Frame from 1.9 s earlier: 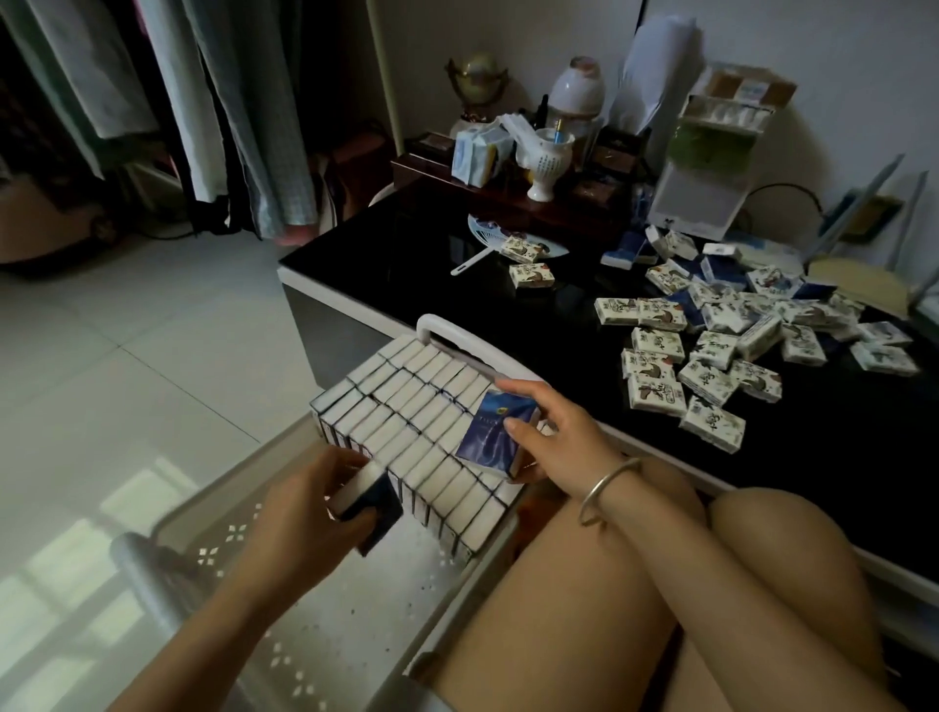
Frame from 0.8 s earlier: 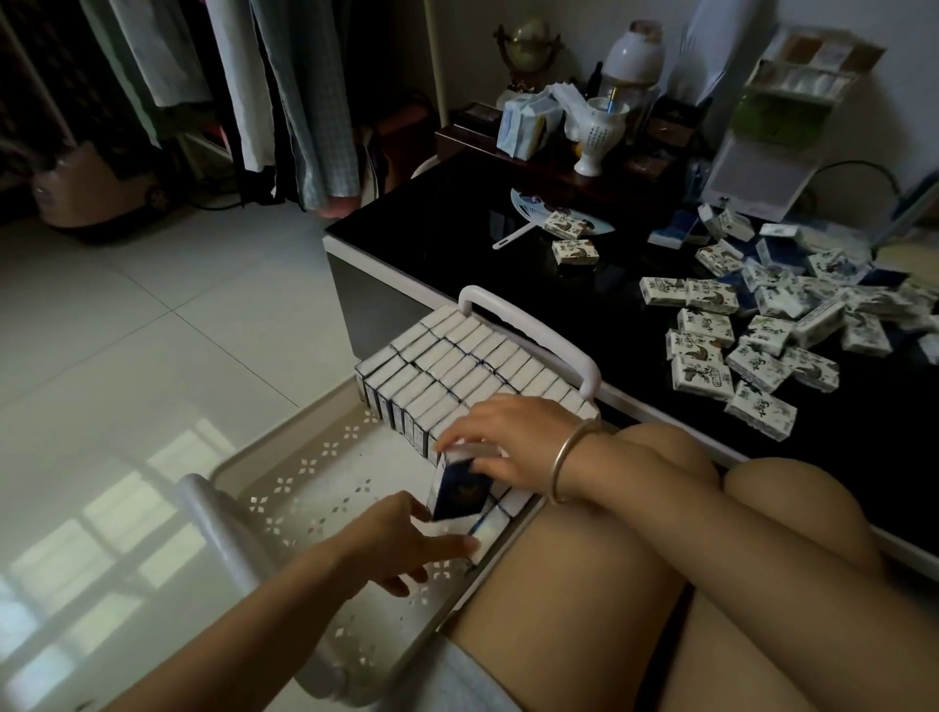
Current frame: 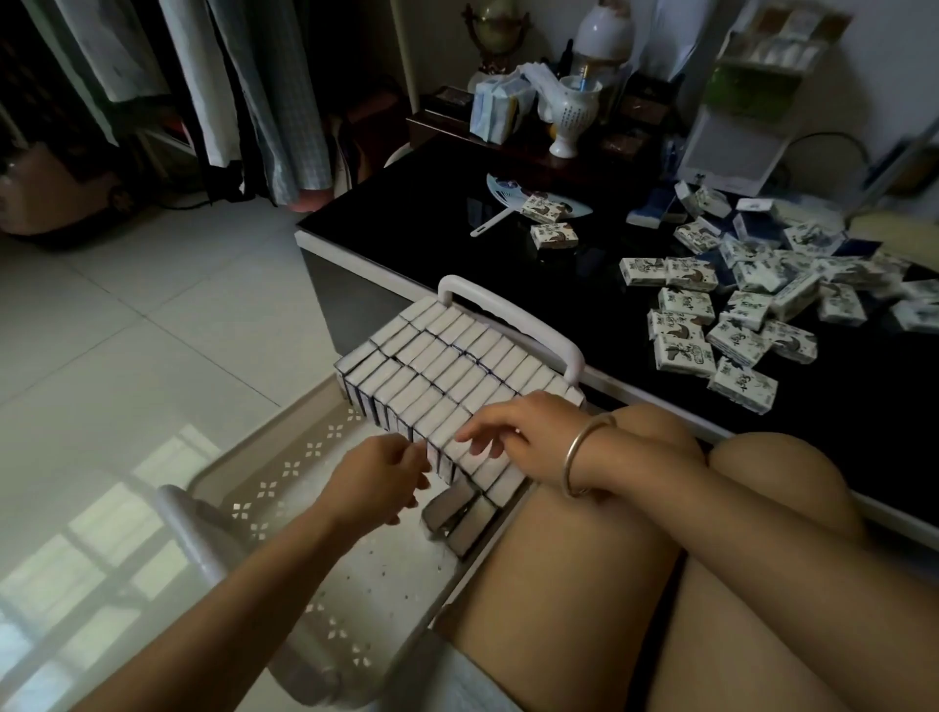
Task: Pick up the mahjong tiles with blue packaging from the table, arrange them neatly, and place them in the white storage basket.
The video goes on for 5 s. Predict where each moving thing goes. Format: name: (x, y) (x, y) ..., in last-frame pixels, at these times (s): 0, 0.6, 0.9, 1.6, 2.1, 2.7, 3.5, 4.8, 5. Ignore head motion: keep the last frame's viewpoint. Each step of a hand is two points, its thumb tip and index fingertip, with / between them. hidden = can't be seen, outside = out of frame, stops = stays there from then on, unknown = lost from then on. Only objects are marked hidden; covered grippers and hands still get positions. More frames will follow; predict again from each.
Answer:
blue packet: hidden hidden hidden (662, 202) (680, 214) (543, 293) (392, 430) (436, 501) (435, 493)
blue packet: hidden hidden (780, 210) (755, 214) (751, 205) (648, 265) (501, 363) (420, 482) (417, 479)
left hand: (420, 438)/(429, 466) (661, 302)/(667, 313) (672, 248)/(676, 232) (659, 241)/(655, 223) (665, 215)/(662, 203) (532, 314)/(523, 280) (367, 411)/(387, 409) (392, 522)/(414, 499) (378, 507)/(406, 496)
right hand: (503, 426)/(453, 434) (733, 327)/(692, 314) (783, 299)/(759, 276) (730, 232)/(733, 235) (742, 227)/(750, 193) (647, 290)/(655, 235) (512, 343)/(514, 372) (424, 460)/(404, 469) (439, 456)/(398, 463)

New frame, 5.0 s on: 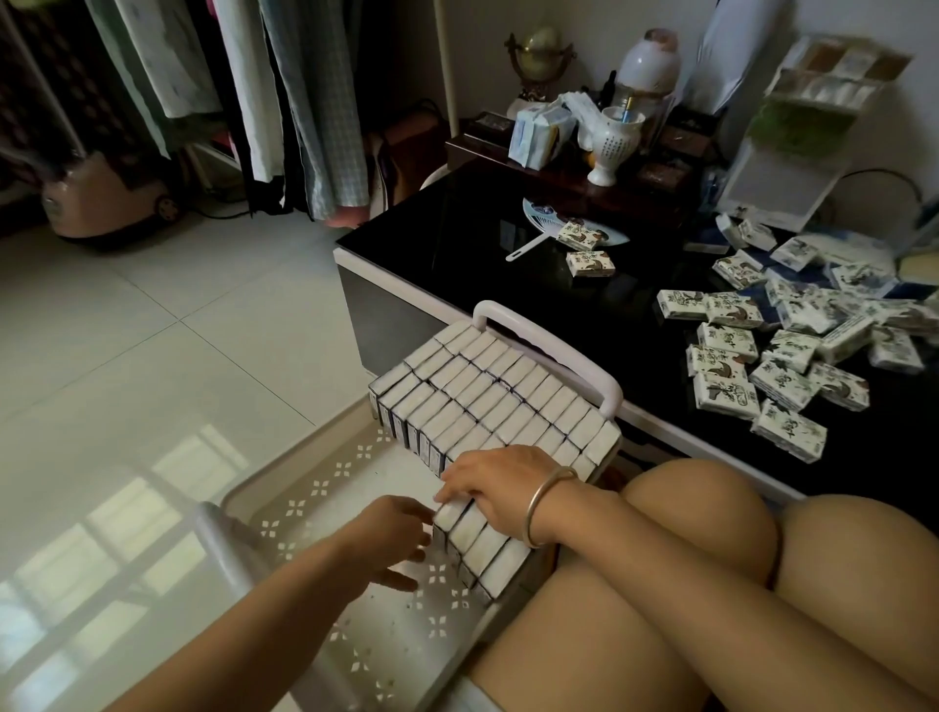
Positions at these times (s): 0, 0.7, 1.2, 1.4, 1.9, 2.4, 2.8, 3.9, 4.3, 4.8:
blue packet: hidden hidden hidden hidden (747, 321) (744, 292) (730, 289) (466, 383) (383, 457) (445, 494)
blue packet: hidden hidden hidden hidden hidden (884, 272) (835, 277) (553, 359) (481, 396) (464, 412)
left hand: (408, 535)/(435, 525) (706, 378)/(747, 378) (776, 310)/(785, 294) (786, 308)/(774, 290) (766, 332)/(753, 284) (757, 314)/(741, 270) (722, 283)/(737, 273) (440, 379)/(459, 395) (372, 442)/(377, 445) (432, 485)/(445, 485)
right hand: (472, 486)/(430, 491) (783, 375)/(764, 336) (848, 331)/(836, 283) (837, 305)/(827, 257) (880, 291)/(858, 281) (883, 275)/(896, 248) (858, 258)/(850, 255) (568, 340)/(578, 331) (487, 376)/(501, 360) (468, 394)/(475, 373)

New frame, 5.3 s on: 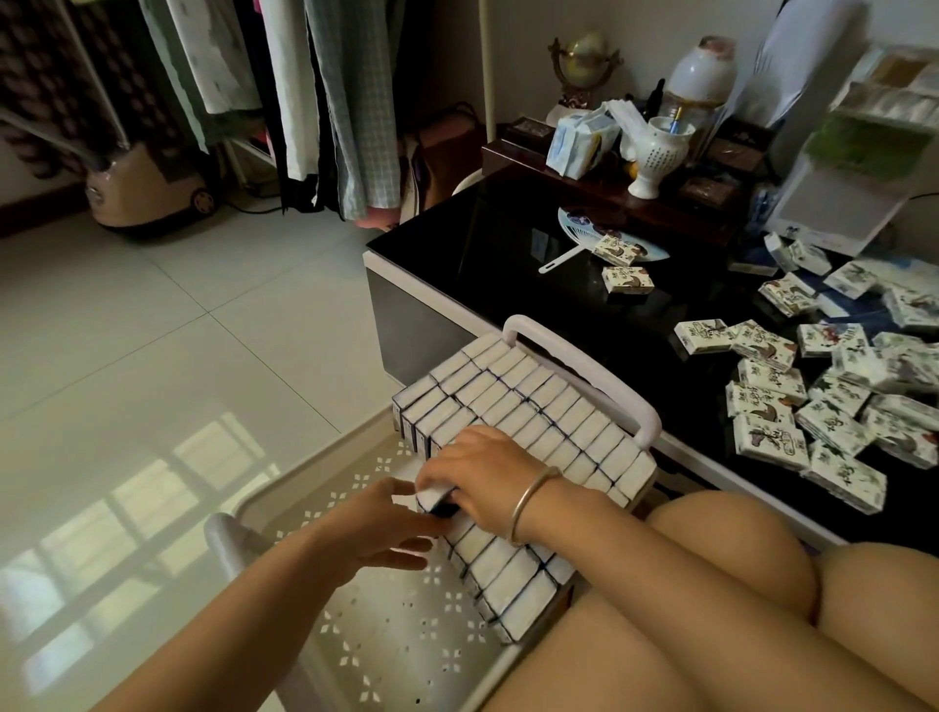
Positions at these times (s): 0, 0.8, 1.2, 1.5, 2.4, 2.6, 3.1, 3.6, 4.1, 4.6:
blue packet: (751, 261) (751, 261) (751, 261) (751, 261) (746, 288) (748, 270) (690, 308) (526, 371) (415, 443) (437, 486)
blue packet: hidden hidden hidden (854, 296) (835, 288) (837, 285) (764, 309) (604, 372) (518, 414) (486, 415)
left hand: (456, 529)/(423, 493) (602, 395)/(626, 395) (775, 319)/(792, 321) (752, 274)/(759, 265) (742, 302)/(738, 262) (748, 296)/(743, 236) (703, 320)/(689, 282) (517, 371)/(523, 346) (428, 444)/(406, 430) (421, 508)/(439, 483)
right hand: (449, 486)/(412, 476) (683, 403)/(644, 373) (866, 377)/(844, 350) (856, 310)/(847, 289) (813, 306)/(857, 255) (800, 311)/(879, 237) (787, 284)/(761, 285) (589, 359)/(578, 366) (506, 419)/(517, 399) (492, 417)/(491, 389)

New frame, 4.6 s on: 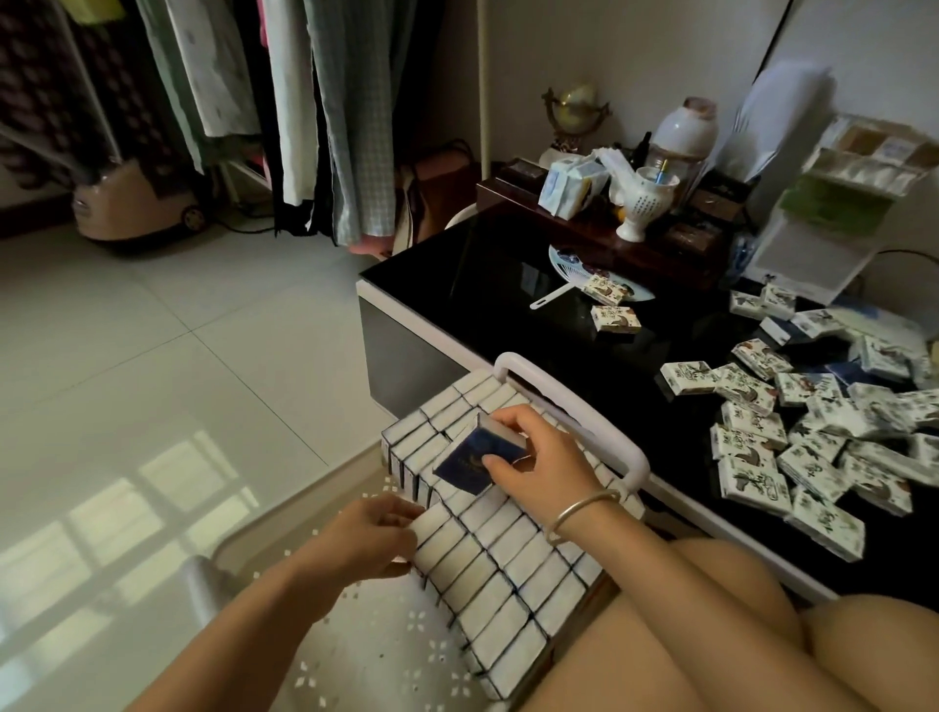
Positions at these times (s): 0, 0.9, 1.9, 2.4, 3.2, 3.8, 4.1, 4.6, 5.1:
blue packet: (478, 455) (407, 507) hidden hidden hidden hidden hidden hidden hidden
blue packet: (784, 330) (784, 330) (784, 330) (790, 331) (793, 336) (803, 313) (703, 350) (519, 386) (359, 435)
blue packet: hidden hidden (855, 374) (855, 374) (855, 370) (853, 354) (763, 366) (596, 412) (496, 433)
left hand: (409, 549)/(428, 522) (364, 524)/(388, 501) (793, 378)/(814, 388) (782, 338)/(789, 325) (784, 354)/(786, 312) (792, 324)/(789, 299) (672, 345)/(707, 365) (486, 379)/(533, 391) (365, 437)/(354, 430)
right hand: (484, 457)/(485, 428) (431, 487)/(387, 478) (884, 447)/(861, 420) (860, 369)/(864, 364) (858, 371)/(880, 351) (849, 345)/(882, 311) (759, 364)/(781, 324) (597, 341)/(557, 374) (493, 391)/(471, 406)

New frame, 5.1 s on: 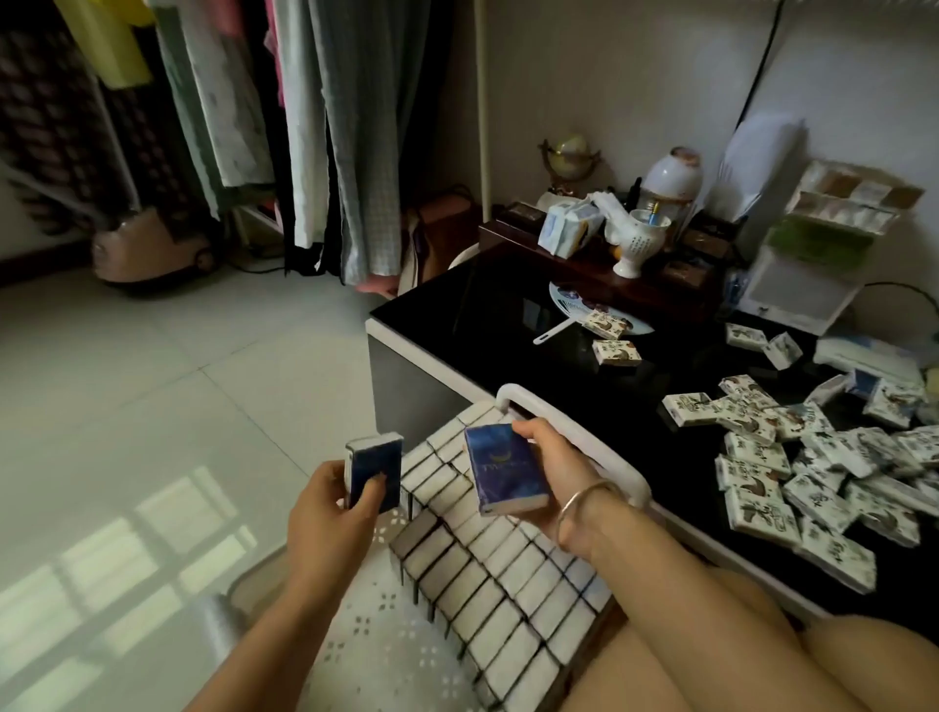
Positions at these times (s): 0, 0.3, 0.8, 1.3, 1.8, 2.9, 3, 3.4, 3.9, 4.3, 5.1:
blue packet: (374, 471) (377, 488) (410, 531) (402, 533) (402, 533) hidden hidden hidden hidden hidden hidden
blue packet: (506, 467) (480, 465) (423, 449) (385, 483) (388, 518) hidden hidden hidden hidden hidden hidden
blue packet: hidden hidden hidden hidden hidden (846, 415) (846, 415) (832, 416) (817, 417) (877, 388) (671, 419)
blue packet: hidden hidden hidden hidden hidden hidden hidden hidden outside outside (799, 445)
left hand: (379, 472)/(369, 466) (375, 513)/(359, 481) (380, 548)/(409, 529) (363, 520)/(388, 544) (370, 516)/(387, 516) (802, 412)/(823, 420) (809, 399)/(826, 405) (827, 409)/(836, 409) (818, 422)/(806, 403) (867, 391)/(858, 386) (654, 426)/(659, 426)
right hand: (502, 426)/(482, 440) (493, 428)/(494, 440) (444, 450)/(430, 418) (409, 467)/(377, 454) (420, 499)/(365, 497) (913, 475)/(876, 445) (934, 463)/(896, 434) outside outside outside (762, 458)/(790, 416)

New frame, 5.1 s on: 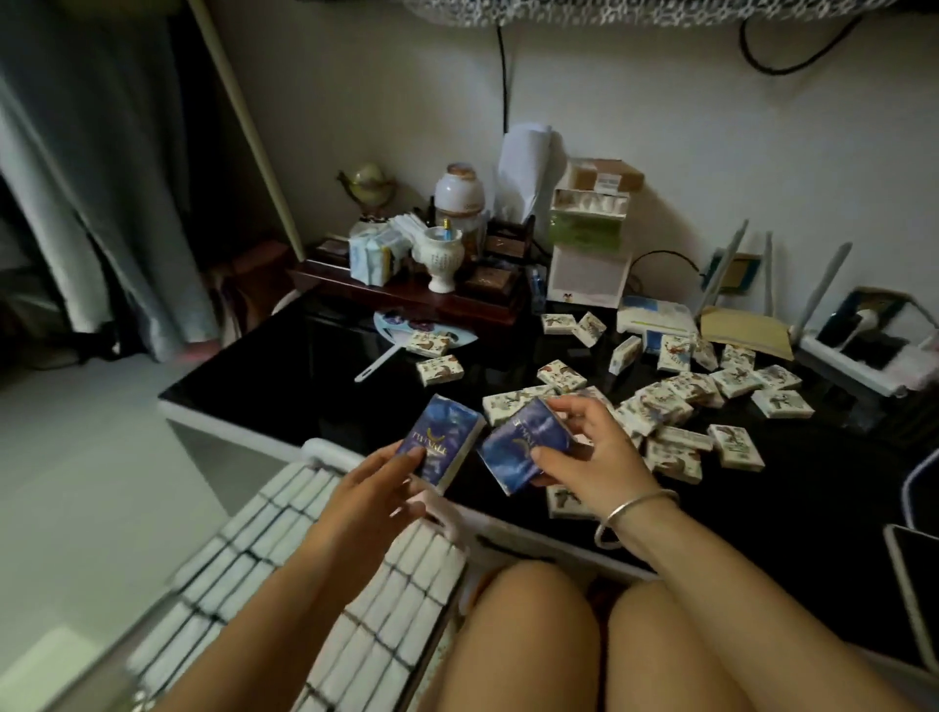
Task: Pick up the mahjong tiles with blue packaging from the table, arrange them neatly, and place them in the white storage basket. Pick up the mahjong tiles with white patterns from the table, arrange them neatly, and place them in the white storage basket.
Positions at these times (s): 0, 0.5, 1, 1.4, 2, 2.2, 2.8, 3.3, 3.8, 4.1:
blue packet: (440, 442) (149, 551) (120, 614) (182, 637) (178, 628) (178, 628) hidden hidden hidden hidden
blue packet: (524, 445) (328, 515) (264, 556) (132, 530) (104, 601) (110, 616) (102, 638) (106, 621) hidden hidden
white patterned packet: (569, 502) (569, 502) (569, 502) (569, 502) (569, 502) (569, 502) (569, 502) (569, 502) (569, 502) (589, 493)
left hand: (426, 454)/(432, 452) (116, 563)/(109, 527) (128, 613)/(119, 587) (160, 631)/(179, 611) (168, 650)/(176, 641) (163, 660)/(171, 653) (120, 682)/(160, 628) (213, 613)/(236, 575) (564, 483)/(577, 471) (607, 507)/(598, 463)
right hand: (531, 454)/(542, 408) (358, 515)/(353, 437) (297, 543)/(303, 510) (186, 518)/(174, 480) (175, 551)/(126, 554) (176, 564)/(124, 580) (195, 611)/(150, 621) (303, 513)/(249, 496) (651, 502)/(652, 466) (636, 516)/(659, 477)

